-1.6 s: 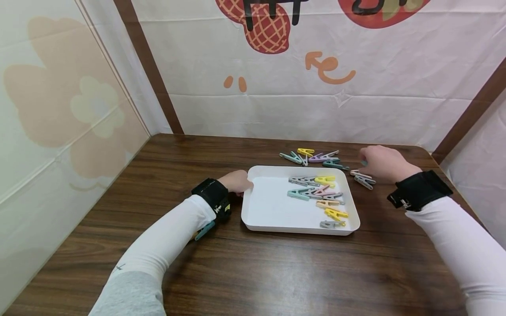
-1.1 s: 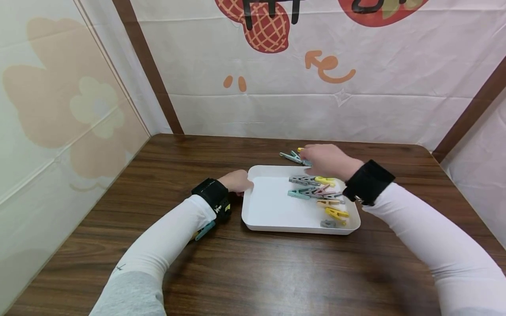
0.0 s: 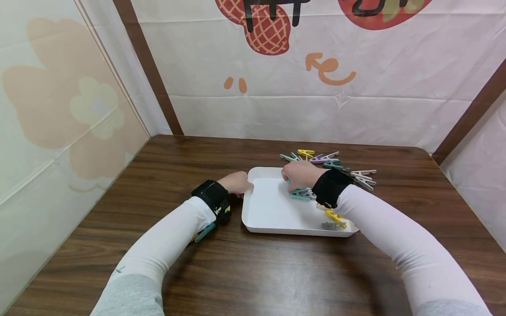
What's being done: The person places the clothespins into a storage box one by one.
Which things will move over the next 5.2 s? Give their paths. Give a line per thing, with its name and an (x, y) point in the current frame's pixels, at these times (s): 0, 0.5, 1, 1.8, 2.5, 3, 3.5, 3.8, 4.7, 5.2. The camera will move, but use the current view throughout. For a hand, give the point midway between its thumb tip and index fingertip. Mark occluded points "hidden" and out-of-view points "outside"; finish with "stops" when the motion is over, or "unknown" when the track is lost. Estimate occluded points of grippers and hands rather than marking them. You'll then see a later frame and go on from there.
pale pink clothespin: (362, 174) (362, 174) (362, 174) (362, 173) (362, 163) (347, 155) (326, 168) (316, 190) (306, 209) (304, 207)
right hand: (277, 187) (289, 166) (344, 154) (357, 172) (357, 167) (342, 159) (323, 174) (310, 194) (305, 210) (304, 208)

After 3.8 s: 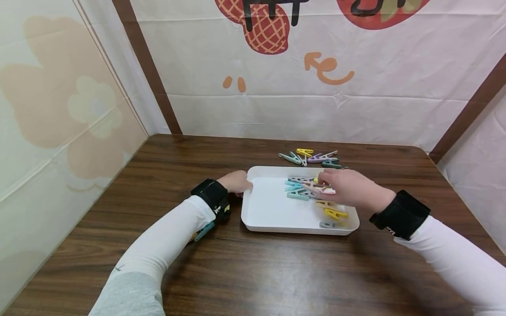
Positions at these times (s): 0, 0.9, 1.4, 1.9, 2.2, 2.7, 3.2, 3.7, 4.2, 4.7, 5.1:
pale pink clothespin: (315, 189) (304, 208) stops
small gray clothespin: (364, 182) (364, 182) (364, 182) (364, 182) (364, 182) (362, 180) (362, 179) (352, 171) (325, 178) (311, 210) (309, 216)
right hand: (309, 193) (303, 209) (303, 208) (331, 173) (346, 171) (352, 179) (354, 184) (345, 175) (320, 182) (303, 213) (303, 218)

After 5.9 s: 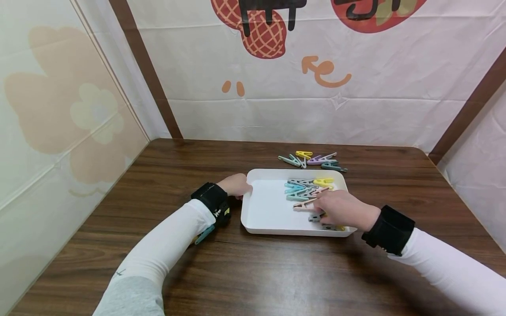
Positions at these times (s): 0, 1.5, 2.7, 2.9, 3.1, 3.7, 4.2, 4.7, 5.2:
dark teal clothespin: (333, 167) (333, 167) (331, 165) (332, 166) (336, 164) (340, 156) (307, 181) (299, 216) (304, 219)
right hand: (311, 219) (326, 166) (326, 169) (327, 170) (330, 169) (332, 160) (302, 185) (292, 217) (299, 220)

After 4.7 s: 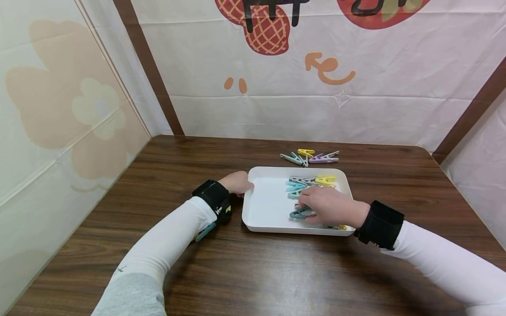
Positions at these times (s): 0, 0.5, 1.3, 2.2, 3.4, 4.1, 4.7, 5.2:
large gray clothespin: (329, 157) (329, 157) (329, 157) (329, 157) (328, 156) (330, 157) (334, 155) (321, 148)
right hand: (294, 215) (301, 219) (311, 178) (328, 158) (325, 158) (327, 161) (331, 158) (319, 153)

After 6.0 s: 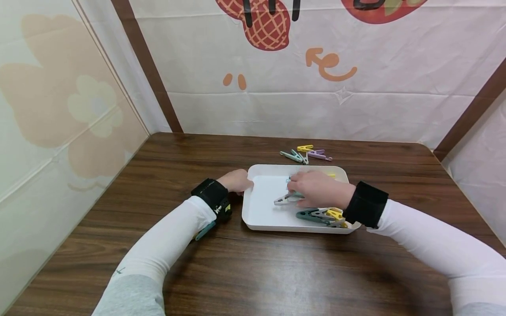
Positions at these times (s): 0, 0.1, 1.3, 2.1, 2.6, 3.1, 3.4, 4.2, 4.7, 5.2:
purple clothespin: (319, 154) (319, 154) (319, 154) (319, 154) (319, 154) (316, 154) (317, 155) (298, 147) (275, 172) (274, 178)
right hand: (283, 199) (283, 201) (287, 192) (319, 153) (316, 152) (308, 157) (310, 158) (292, 152) (270, 175) (268, 179)

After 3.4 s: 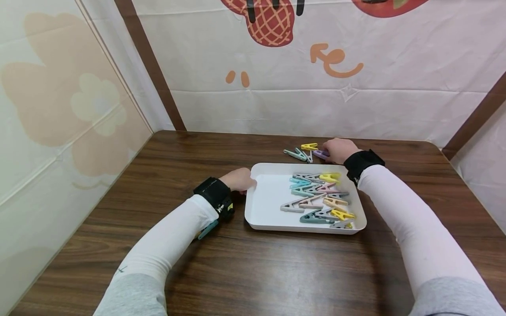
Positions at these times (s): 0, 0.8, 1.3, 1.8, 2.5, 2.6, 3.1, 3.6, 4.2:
purple clothespin: (322, 154) (302, 146) (278, 171) (278, 177) (284, 178) stops
right hand: (314, 157) (296, 151) (273, 174) (271, 178) (277, 179) (278, 179) (280, 179) (282, 169) (297, 149)

